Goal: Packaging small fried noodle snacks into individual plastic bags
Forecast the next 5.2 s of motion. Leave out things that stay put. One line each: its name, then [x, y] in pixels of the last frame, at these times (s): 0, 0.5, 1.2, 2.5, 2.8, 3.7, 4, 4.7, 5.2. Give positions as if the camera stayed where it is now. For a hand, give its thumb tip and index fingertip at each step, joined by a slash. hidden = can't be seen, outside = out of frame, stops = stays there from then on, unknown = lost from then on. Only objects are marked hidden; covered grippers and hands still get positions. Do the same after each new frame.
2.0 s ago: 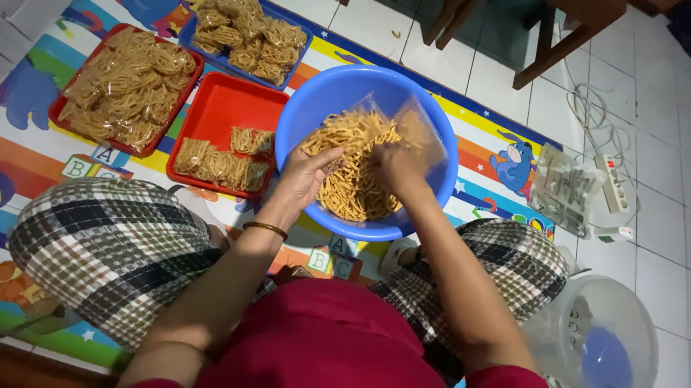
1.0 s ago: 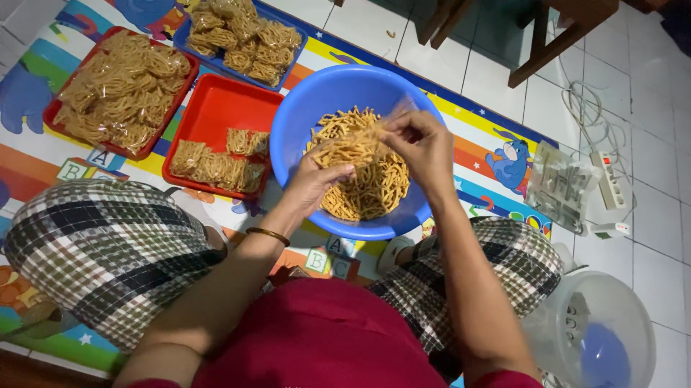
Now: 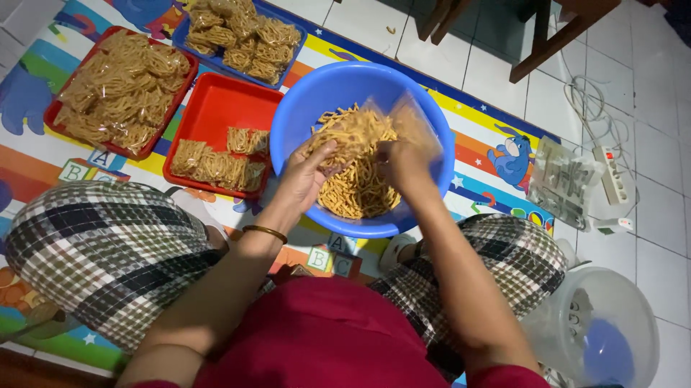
clear plastic bag of fried noodle snacks: [345, 134] [339, 138] [338, 140] [345, 152] [336, 129] [352, 139] [363, 155] [358, 165] [349, 145]
left hand: [332, 141]/[331, 132] [301, 128]/[326, 127] [308, 130]/[329, 127] [329, 138]/[348, 131] [334, 144]/[328, 126] [348, 168]/[341, 143] [363, 183]/[357, 152] [364, 186]/[362, 156] [354, 171]/[350, 149]
right hand: [382, 166]/[379, 159] [369, 177]/[368, 171] [388, 151]/[389, 140] [370, 138]/[372, 106] [394, 113]/[396, 97] [394, 120]/[396, 113] [390, 132]/[392, 127] [377, 148]/[377, 144] [369, 122]/[363, 125]

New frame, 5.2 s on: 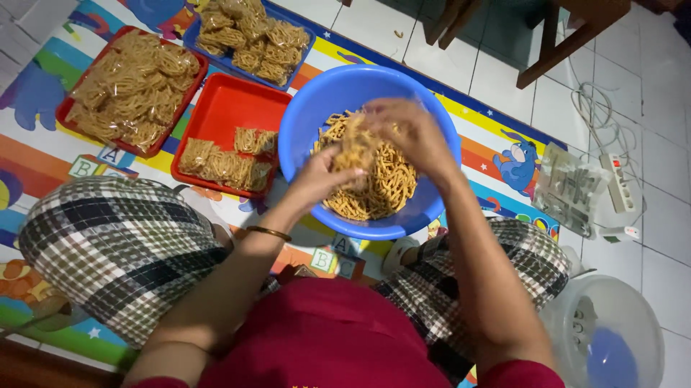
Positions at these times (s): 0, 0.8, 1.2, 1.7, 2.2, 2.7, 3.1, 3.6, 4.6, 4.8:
clear plastic bag of fried noodle snacks: [353, 149] [338, 156] [333, 154] [344, 166] [352, 174] [350, 174] [353, 170] [342, 147] [344, 141] [342, 141]
left hand: [358, 174]/[354, 152] [303, 120]/[340, 132] [302, 120]/[342, 129] [317, 139]/[347, 147] [330, 134]/[366, 150] [331, 131]/[361, 149] [361, 192]/[361, 160] [350, 173]/[340, 147] [349, 166]/[335, 139] [346, 165]/[335, 138]
right hand: [373, 126]/[368, 129] [377, 132]/[378, 123] [378, 113]/[374, 110] [358, 134]/[365, 125] [363, 131]/[365, 124] [367, 149]/[361, 140] [368, 153]/[367, 150] [367, 129]/[361, 125] [369, 153]/[371, 147] [379, 121]/[379, 113]

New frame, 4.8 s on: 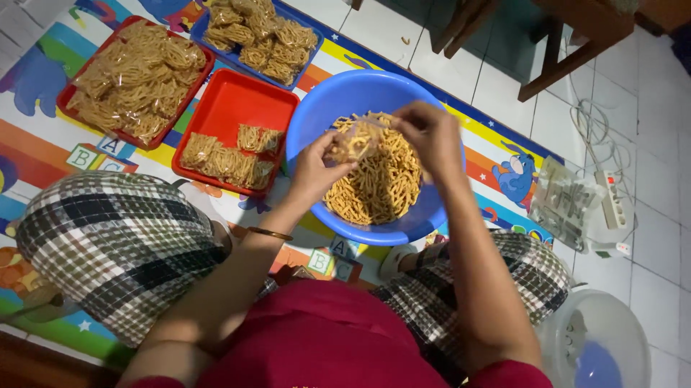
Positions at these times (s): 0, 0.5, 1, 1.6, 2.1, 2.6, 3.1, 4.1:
clear plastic bag of fried noodle snacks: [352, 143] [361, 154] [364, 172] [354, 170] [341, 148] [342, 151] [348, 153] [363, 157]
left hand: [354, 167]/[345, 139] [362, 175]/[354, 147] [364, 192]/[362, 166] [360, 189]/[358, 174] [340, 143]/[340, 134] [322, 125]/[345, 129] [325, 125]/[355, 134] [345, 150]/[342, 143]
right hand: [391, 125]/[391, 118] [385, 148]/[381, 146] [377, 160]/[375, 161] [360, 159]/[357, 163] [370, 178]/[367, 174] [369, 182]/[373, 175] [392, 150]/[391, 139] [421, 123]/[430, 112]

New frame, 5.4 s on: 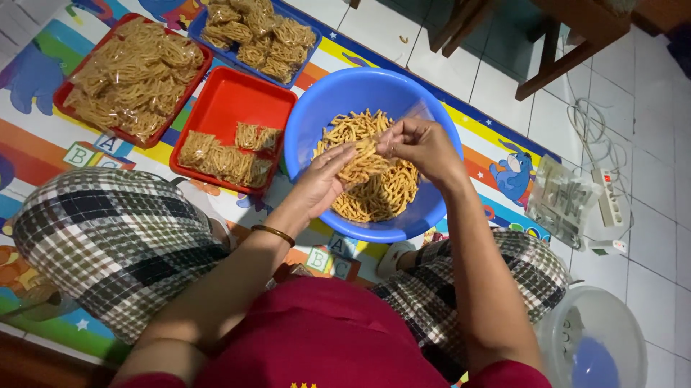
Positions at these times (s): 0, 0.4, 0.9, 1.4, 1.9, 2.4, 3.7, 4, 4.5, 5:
clear plastic bag of fried noodle snacks: [363, 160] [351, 138] [344, 138] [361, 144] [342, 135] [334, 135] [364, 157] [359, 161] [356, 163] [362, 180]
left hand: [349, 150]/[358, 144] [334, 139]/[336, 129] [324, 128]/[333, 124] [341, 143]/[342, 136] [327, 132]/[329, 123] [322, 128]/[323, 121] [352, 153]/[354, 145] [350, 153]/[353, 146] [349, 150]/[354, 143] [367, 184]/[369, 174]
right hand: [383, 153]/[383, 141] [396, 133]/[395, 129] [375, 180]/[374, 179] [427, 125]/[434, 115] [389, 164]/[391, 163] [384, 158]/[390, 150] [390, 148]/[389, 143] [379, 152]/[376, 149] [380, 152]/[371, 142] [375, 162]/[369, 160]

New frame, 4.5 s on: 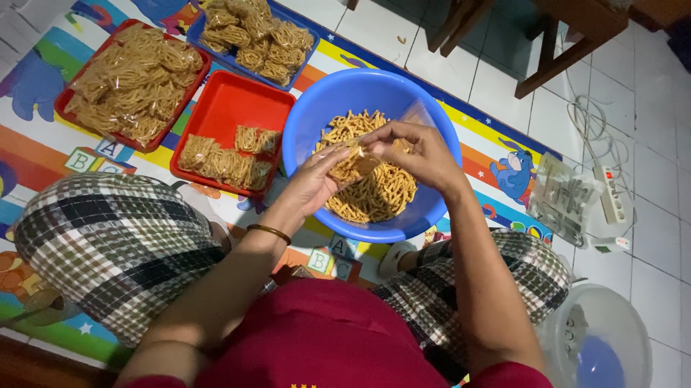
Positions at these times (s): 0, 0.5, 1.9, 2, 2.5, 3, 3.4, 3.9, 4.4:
clear plastic bag of fried noodle snacks: [352, 163] [358, 180] [355, 179] [356, 174] [358, 172] [353, 184] [368, 198] [377, 233] [352, 291]
left hand: [345, 151]/[350, 143] [363, 184]/[366, 173] [359, 172]/[363, 168] [355, 168]/[360, 166] [351, 164]/[359, 156] [356, 173]/[361, 152] [369, 187]/[383, 170] [378, 210]/[376, 213] [362, 265]/[360, 268]
right hand: [374, 151]/[365, 142] [370, 161]/[363, 159] [368, 173]/[356, 160] [380, 154]/[375, 115] [377, 135]/[381, 124] [364, 151]/[372, 154] [391, 155]/[404, 157] [576, 310]/[601, 277] [366, 270]/[366, 258]

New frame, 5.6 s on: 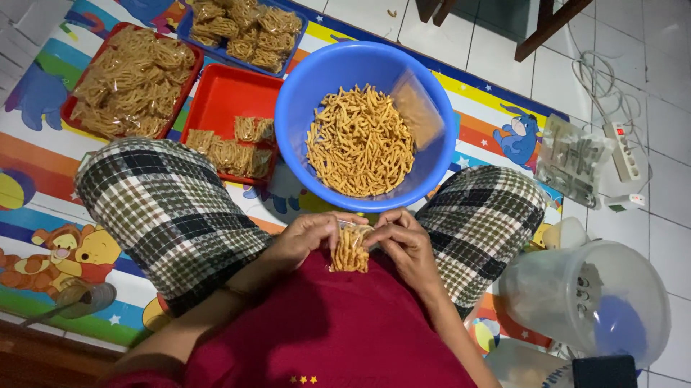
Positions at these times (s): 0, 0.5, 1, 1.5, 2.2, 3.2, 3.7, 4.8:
clear plastic bag of fried noodle snacks: [349, 245] [351, 227] [368, 132] [224, 90] [235, 148] [233, 125] [232, 100] [232, 100]
empty clear plastic bag: hidden hidden hidden hidden [407, 98] [413, 109] [348, 139] [361, 116]
left hand: [333, 227]/[332, 250] [343, 208]/[345, 191] [354, 156]/[351, 125] [225, 102]/[206, 92] [227, 150]/[218, 154] [259, 50]/[261, 40] [350, 127]/[342, 97] [332, 107]/[344, 110]
right hand: [376, 235]/[367, 242] [351, 248]/[343, 204] [356, 154]/[369, 117] [427, 111]/[439, 80] [430, 112]/[429, 103] [424, 94]/[425, 90] [356, 134]/[366, 122] [380, 95]/[385, 74]

